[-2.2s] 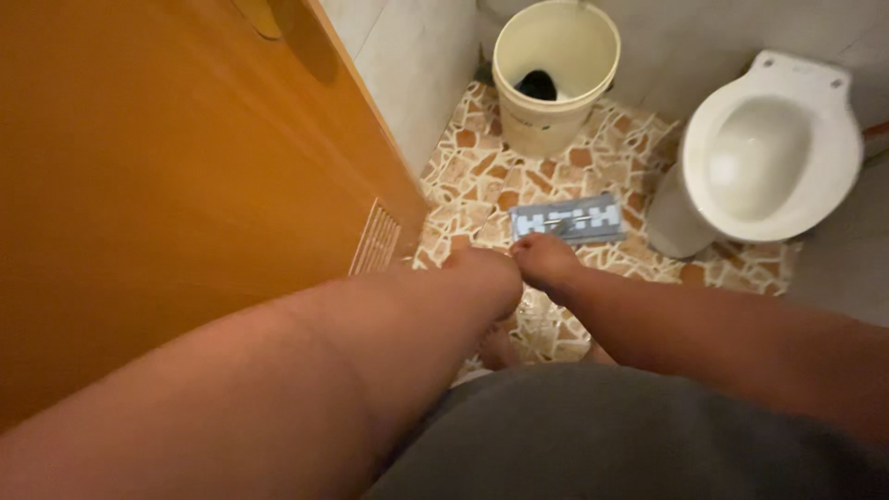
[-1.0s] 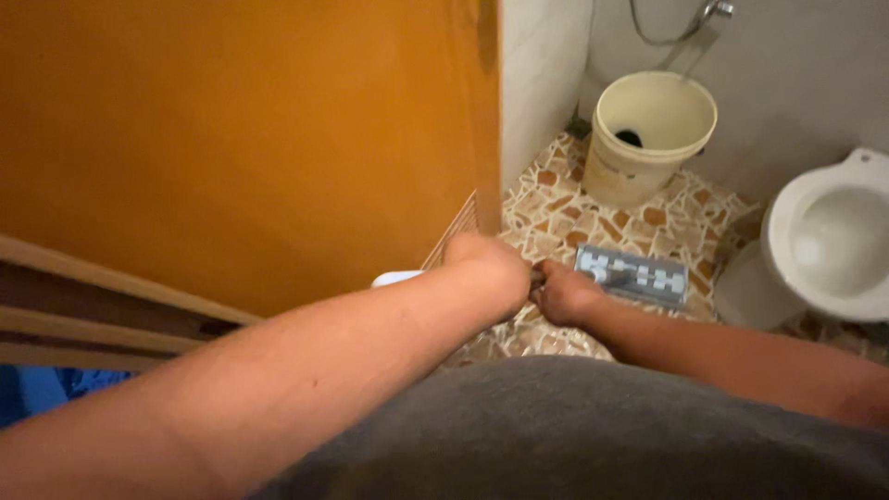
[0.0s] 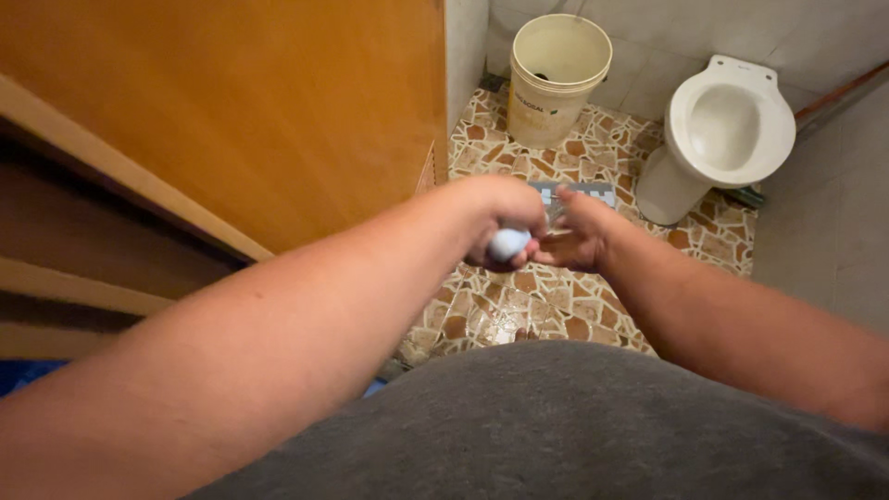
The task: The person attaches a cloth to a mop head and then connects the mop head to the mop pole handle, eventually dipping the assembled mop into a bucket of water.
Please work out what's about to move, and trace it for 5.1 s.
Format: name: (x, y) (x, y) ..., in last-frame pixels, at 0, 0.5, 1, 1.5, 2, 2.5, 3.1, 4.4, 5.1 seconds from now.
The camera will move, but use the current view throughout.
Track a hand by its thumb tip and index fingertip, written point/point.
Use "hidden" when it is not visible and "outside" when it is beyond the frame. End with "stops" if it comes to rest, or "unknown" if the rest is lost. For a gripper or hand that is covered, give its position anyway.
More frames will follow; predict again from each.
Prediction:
flat mop with light blue handle: (551, 222) (566, 211) (568, 208) (572, 206) (575, 209) (562, 209) (569, 195) (590, 399) (604, 408)
left hand: (540, 233)/(539, 236) (551, 257)/(552, 260) (602, 249)/(561, 268) (572, 257)/(576, 257) (570, 255)/(576, 263) (545, 237)/(542, 243) (550, 225)/(549, 235) (571, 495)/(566, 486) (575, 483)/(570, 477)
right hand: (554, 189)/(533, 207) (532, 208)/(515, 229) (539, 215)/(526, 229) (547, 219)/(535, 225) (544, 228)/(536, 226) (554, 244)/(562, 208) (550, 234)/(555, 210) (557, 428)/(575, 370) (556, 432)/(582, 380)

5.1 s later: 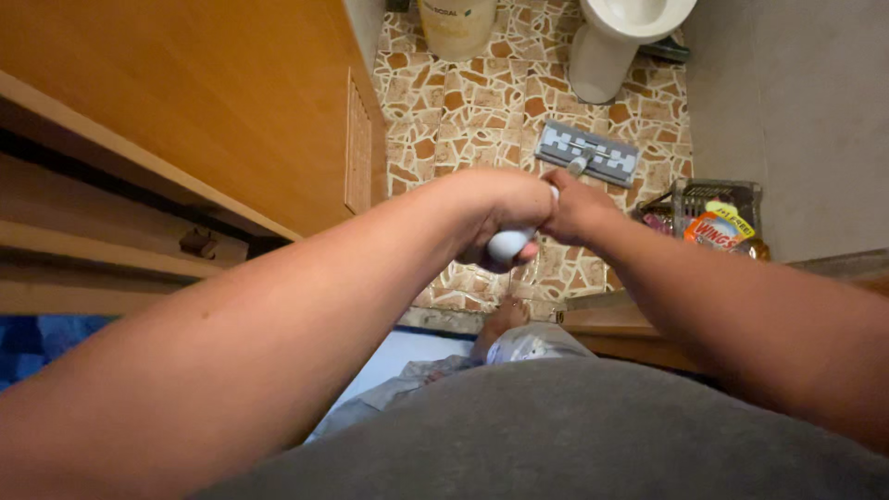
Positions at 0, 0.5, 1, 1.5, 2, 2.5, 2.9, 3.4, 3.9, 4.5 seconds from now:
flat mop with light blue handle: (568, 175) (604, 155) (597, 165) (521, 252) (502, 307) (494, 316) (474, 266) (454, 296) (455, 304) (447, 318)
left hand: (555, 221)/(551, 223) (599, 198)/(602, 194) (576, 217)/(573, 211) (469, 310)/(465, 315) (436, 358)/(432, 355) (386, 364)/(377, 366) (374, 313)/(356, 266) (372, 319)/(366, 257) (391, 336)/(401, 312) (400, 411)/(392, 354)
right hand: (535, 228)/(548, 181) (573, 204)/(582, 170) (556, 226)/(568, 174) (479, 282)/(499, 247) (472, 306)/(495, 281) (450, 318)/(478, 290) (436, 289)/(463, 254) (431, 288)/(465, 261) (442, 288)/(475, 264) (438, 295)/(448, 275)

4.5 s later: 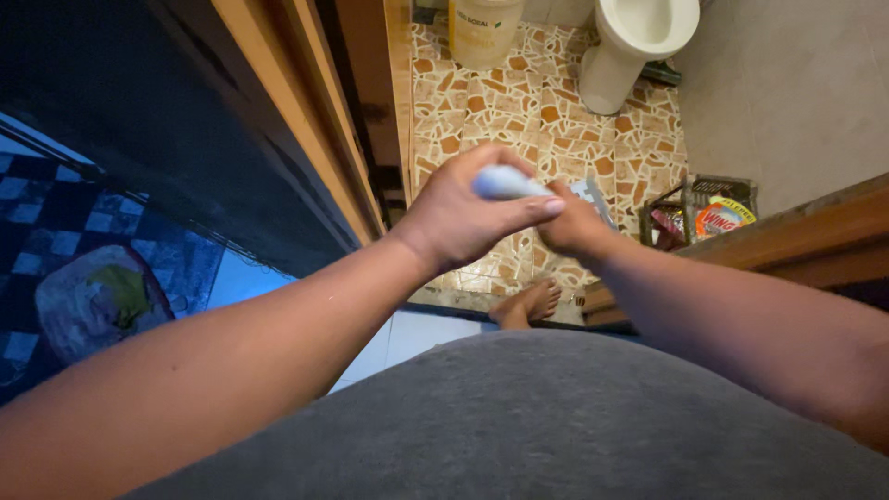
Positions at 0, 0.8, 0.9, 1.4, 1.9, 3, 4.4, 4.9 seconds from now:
flat mop with light blue handle: (549, 197) (544, 200) (545, 201) (533, 205) (533, 227) (504, 283) (584, 223) (493, 244)
left hand: (553, 209)/(531, 187) (581, 204)/(552, 202) (588, 211)/(558, 207) (576, 214)/(544, 208) (545, 230)/(522, 233) (552, 327)/(528, 319) (672, 275)/(634, 268) (616, 330)/(585, 301)
right hand: (522, 206)/(526, 196) (512, 201)/(509, 181) (509, 203)/(507, 179) (493, 208)/(488, 189) (497, 228)/(499, 208) (478, 292)/(453, 269) (651, 209)/(645, 205) (470, 227)/(478, 231)

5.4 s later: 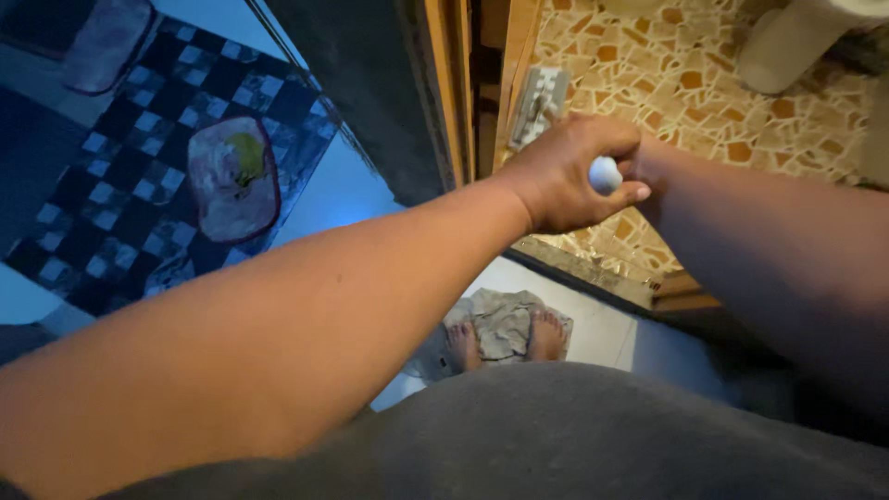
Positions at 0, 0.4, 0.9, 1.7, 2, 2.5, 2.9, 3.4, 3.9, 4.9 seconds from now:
flat mop with light blue handle: (558, 125) (567, 134) (613, 56) outside outside outside outside outside outside outside
left hand: (639, 192)/(615, 171) (649, 229)/(630, 197) (675, 83)/(650, 86) outside outside outside outside outside outside outside
right hand: (545, 140)/(545, 149) (569, 136)/(549, 153) (619, 90)/(595, 113) outside/(737, 5) outside outside outside outside outside outside

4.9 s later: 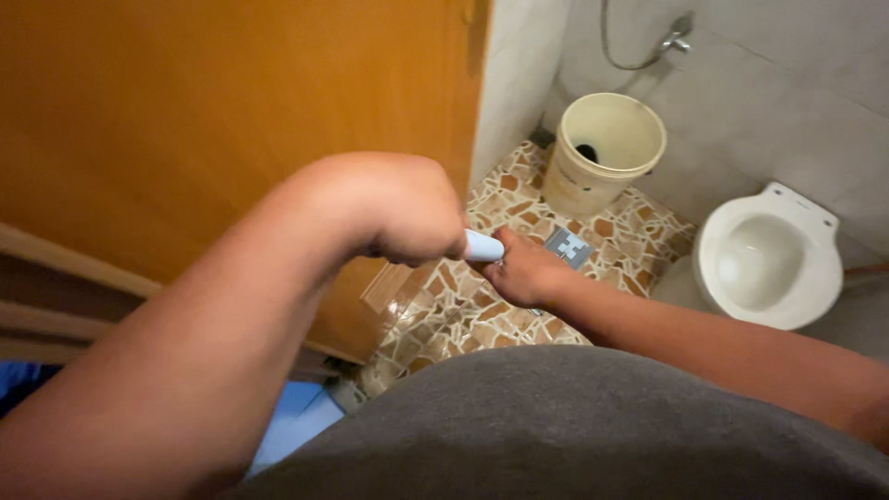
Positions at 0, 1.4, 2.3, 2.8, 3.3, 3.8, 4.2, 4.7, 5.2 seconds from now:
flat mop with light blue handle: (503, 251) (644, 51) (611, 21) (585, 69) (568, 139) (610, 196) (643, 276) (662, 259) (523, 297)
wooden door with silver knob: (257, 111) outside (420, 32) (498, 206) (452, 332) (471, 356) (471, 356) (471, 356) (369, 436)
left hand: (446, 253)/(440, 264) (540, 63)/(521, 52) (540, 91)/(512, 76) (594, 198)/(566, 211) (551, 267)/(505, 299) (573, 174)/(555, 187) (679, 264)/(663, 284) (813, 226)/(762, 224) (412, 441)/(396, 455)
right hand: (476, 265)/(493, 242) (614, 15)/(624, 49) outside (554, 62)/(563, 62) (553, 149)/(554, 143) (580, 229)/(567, 217) (589, 324)/(566, 306) (603, 331)/(569, 332) (534, 331)/(500, 311)

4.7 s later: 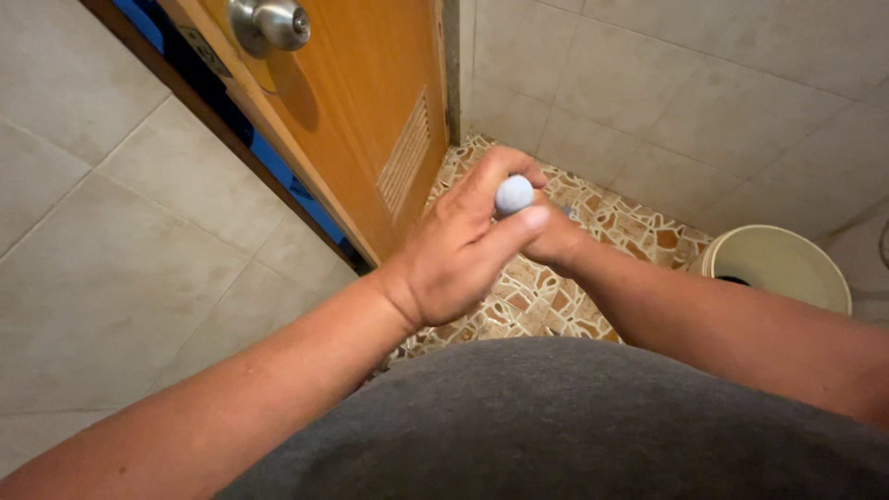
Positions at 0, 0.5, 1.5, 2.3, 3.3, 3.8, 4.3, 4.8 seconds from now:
flat mop with light blue handle: (528, 206) (503, 186) (498, 202) (479, 178) (416, 66) outside outside (368, 33)
wooden door with silver knob: (361, 104) (364, 85) (340, 106) (378, 43) (378, 43) outside outside outside
left hand: (539, 212)/(537, 184) (364, 107)/(358, 111) (278, 104)/(272, 119) (516, 155)/(502, 178) outside/(365, 3) outside outside outside/(373, 9)
right hand: (475, 226)/(469, 203) (472, 195)/(486, 172) (474, 220)/(483, 192) (432, 199)/(432, 182) (438, 110)/(410, 84) (443, 79)/(446, 3) (429, 83)/(430, 4) (373, 79)/(371, 63)

